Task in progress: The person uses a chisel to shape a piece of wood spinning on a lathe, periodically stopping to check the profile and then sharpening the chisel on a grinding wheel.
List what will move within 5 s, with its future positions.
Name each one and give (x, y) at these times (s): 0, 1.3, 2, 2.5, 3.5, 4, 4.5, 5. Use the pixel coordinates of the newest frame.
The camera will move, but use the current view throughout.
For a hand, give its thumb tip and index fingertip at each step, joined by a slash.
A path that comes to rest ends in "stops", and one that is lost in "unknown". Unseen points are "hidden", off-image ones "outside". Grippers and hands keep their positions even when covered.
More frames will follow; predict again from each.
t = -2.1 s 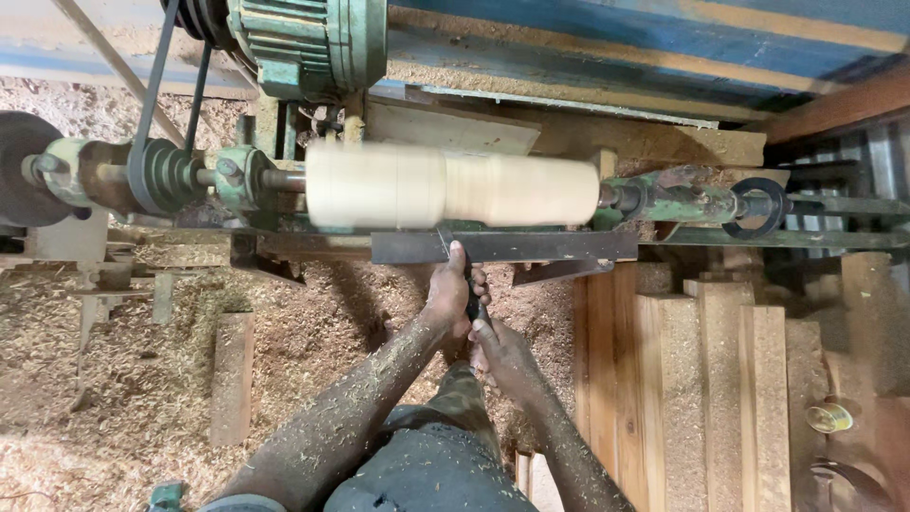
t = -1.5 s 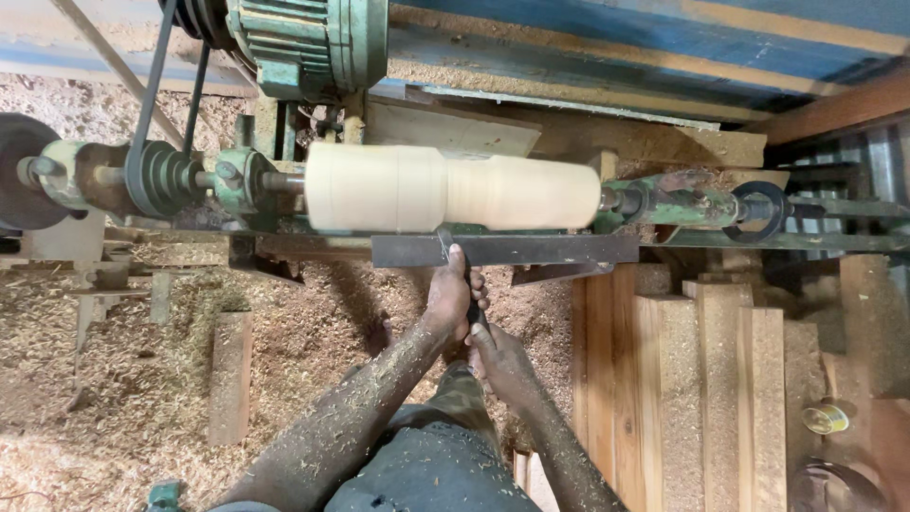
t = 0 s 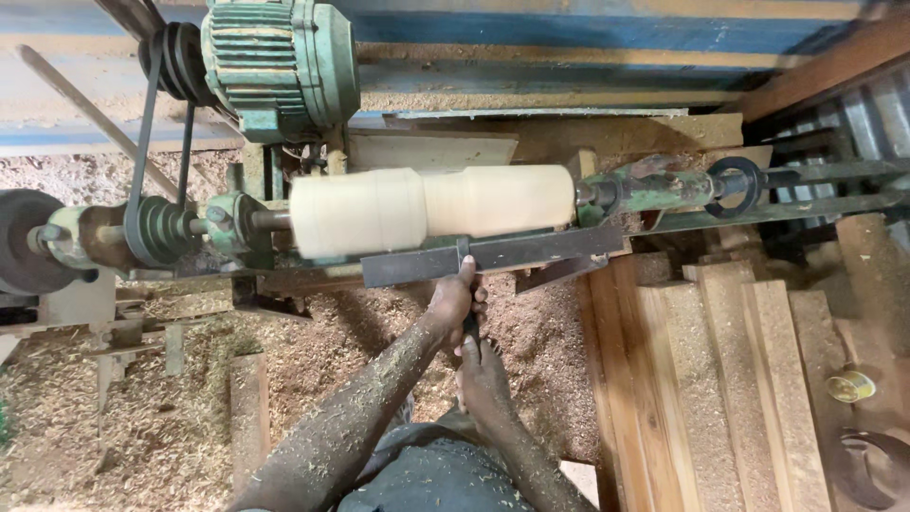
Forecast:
dark metal chisel: (469, 303) (476, 299) (456, 302) (447, 304) (449, 303) (455, 302) (475, 302) (478, 300)
left hand: (467, 259)/(481, 285) (469, 258)/(482, 282) (442, 257)/(461, 281) (429, 260)/(450, 284) (434, 259)/(455, 283) (452, 261)/(468, 287) (473, 262)/(488, 288) (467, 258)/(483, 281)

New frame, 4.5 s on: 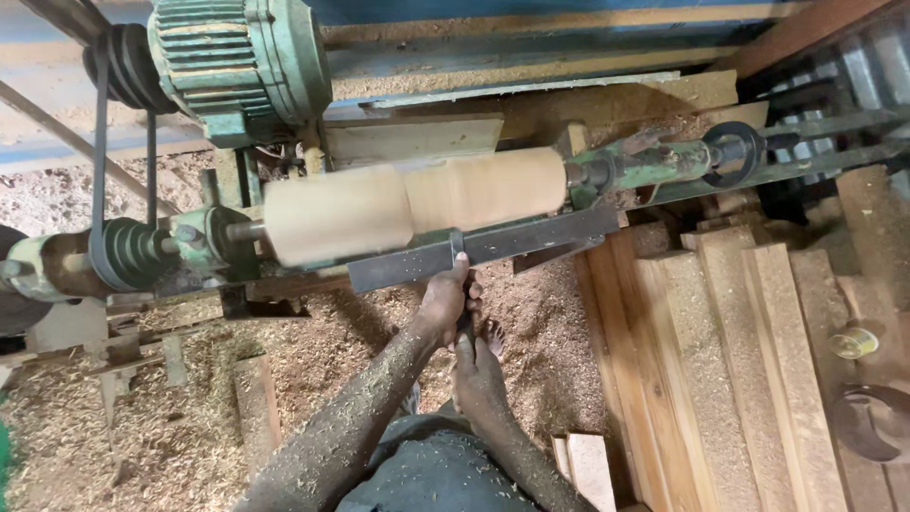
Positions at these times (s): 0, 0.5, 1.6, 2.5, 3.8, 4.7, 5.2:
dark metal chisel: (465, 299) (467, 298) (438, 305) (439, 303) (431, 307) (432, 309) (441, 307)
left hand: (460, 258)/(477, 284) (453, 255)/(472, 277) (413, 267)/(439, 279) (414, 265)/(440, 280) (413, 268)/(433, 290) (418, 269)/(443, 287) (422, 264)/(444, 283)
right hand: (465, 340)/(454, 350) (473, 332)/(462, 347) (452, 334)/(446, 338) (452, 336)/(447, 343) (441, 348)/(436, 355) (435, 347)/(430, 354) (445, 343)/(436, 348)

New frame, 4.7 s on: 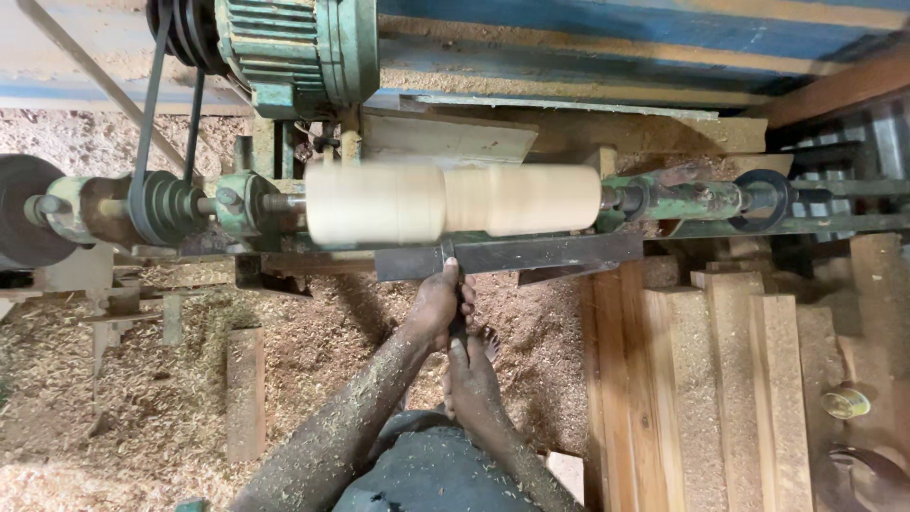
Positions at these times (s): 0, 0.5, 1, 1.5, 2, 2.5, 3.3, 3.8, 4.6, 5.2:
dark metal chisel: (456, 306) (465, 305) (471, 299) (462, 305) (475, 302) (483, 295) (504, 297) (487, 295) (499, 293) (478, 302)
left hand: (447, 264)/(470, 285) (452, 259)/(472, 282) (451, 255)/(472, 280) (456, 261)/(476, 285) (464, 254)/(483, 277) (485, 261)/(501, 281) (489, 256)/(509, 277) (477, 257)/(496, 276) (475, 251)/(499, 272) (466, 260)/(487, 280)
right hand: (455, 344)/(447, 350) (465, 342)/(454, 345) (479, 334)/(469, 346) (459, 342)/(452, 341) (480, 337)/(469, 343) (475, 337)/(464, 336) (509, 334)/(497, 344) (488, 336)/(477, 337) (512, 321)/(500, 336) (477, 338)/(467, 345)

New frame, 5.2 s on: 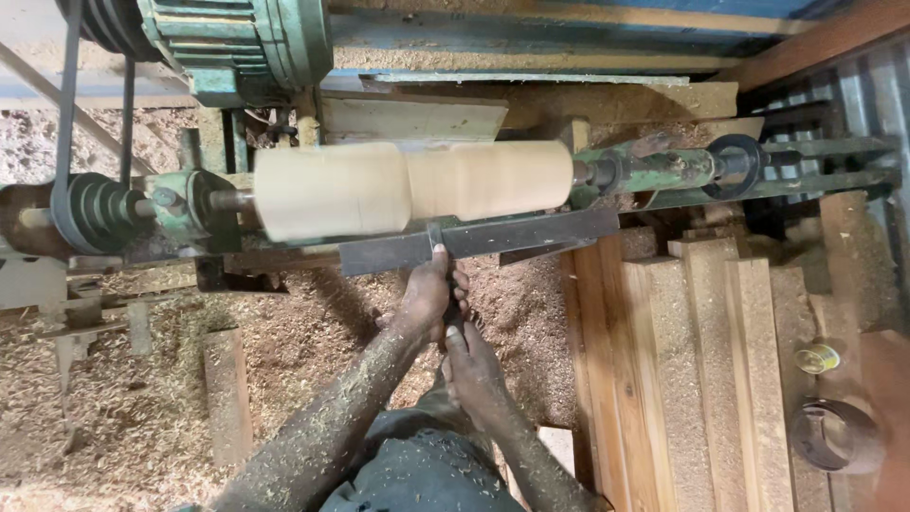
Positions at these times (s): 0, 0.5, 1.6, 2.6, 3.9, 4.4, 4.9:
dark metal chisel: (451, 294) (466, 289) (452, 293) (441, 296) (469, 283) (478, 285) (506, 276)
left hand: (436, 252)/(459, 271) (436, 246)/(465, 266) (420, 249)/(449, 271) (433, 249)/(455, 274) (466, 244)/(487, 262) (466, 244)/(487, 262) (474, 236)/(500, 249)
right hand: (452, 332)/(443, 339) (482, 310)/(477, 333) (463, 318)/(458, 340) (443, 331)/(434, 340) (463, 327)/(450, 332) (482, 322)/(478, 311) (528, 301)/(518, 318)

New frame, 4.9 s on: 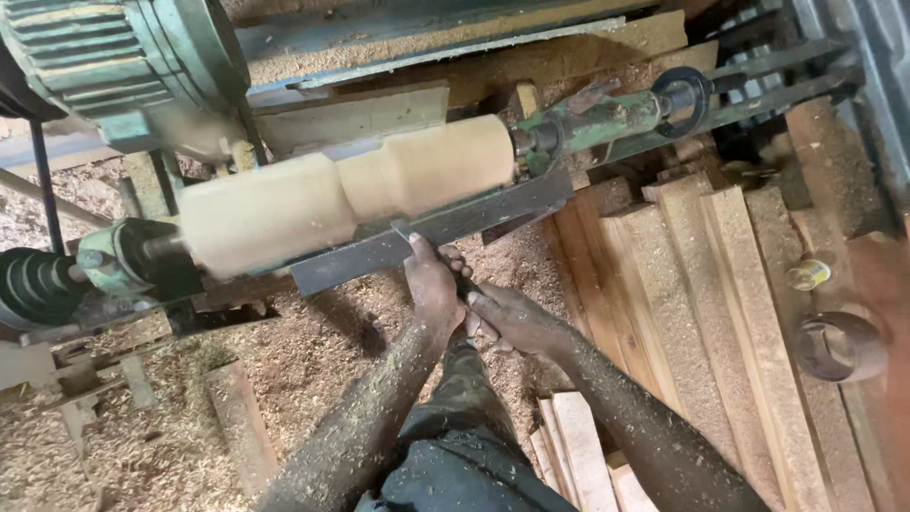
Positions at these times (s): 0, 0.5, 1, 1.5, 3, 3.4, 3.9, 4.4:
dark metal chisel: (451, 273) (403, 294) (410, 294) (402, 295) (379, 308) (416, 305) (404, 303) (400, 297)
left hand: (412, 238)/(440, 247) (384, 248)/(415, 264) (380, 250)/(412, 267) (371, 251)/(405, 263) (361, 258)/(393, 276) (399, 267)/(419, 277) (380, 258)/(406, 272) (363, 266)/(395, 274)
right hand: (475, 295)/(470, 313) (412, 328)/(403, 337) (424, 325)/(415, 342) (418, 322)/(409, 336) (387, 337)/(380, 354) (429, 342)/(419, 356) (416, 332)/(411, 349) (415, 323)/(414, 340)

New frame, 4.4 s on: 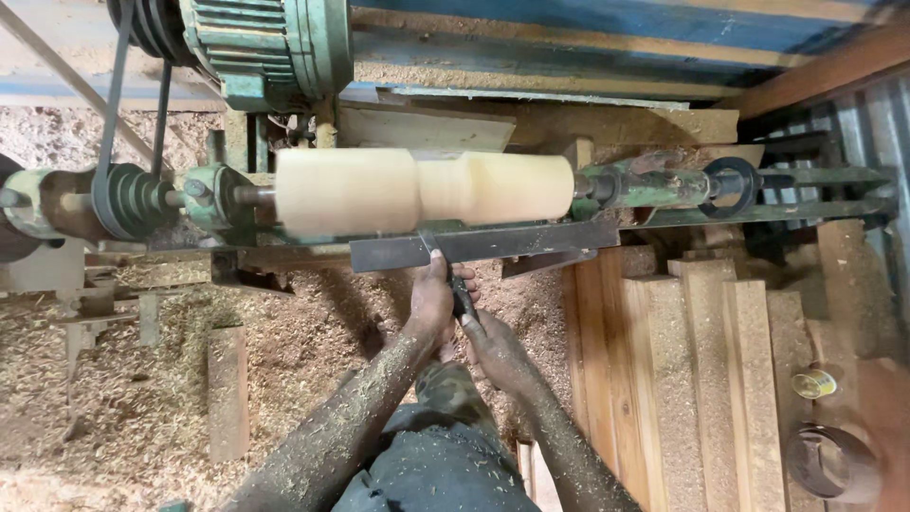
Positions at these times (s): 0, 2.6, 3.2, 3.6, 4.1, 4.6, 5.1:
dark metal chisel: (459, 290) (482, 290) (477, 280) (500, 284) (462, 286) (289, 402) (296, 208)
pale wooden workpiece: (424, 189) (424, 189) (424, 189) (424, 189) (424, 189) (422, 174) (441, 182)
right hand: (471, 316)/(463, 333) (476, 327)/(468, 331) (462, 321)/(460, 311) (509, 316)/(497, 323) (506, 301)/(510, 313) (458, 204)/(443, 146) (476, 202)/(489, 156)

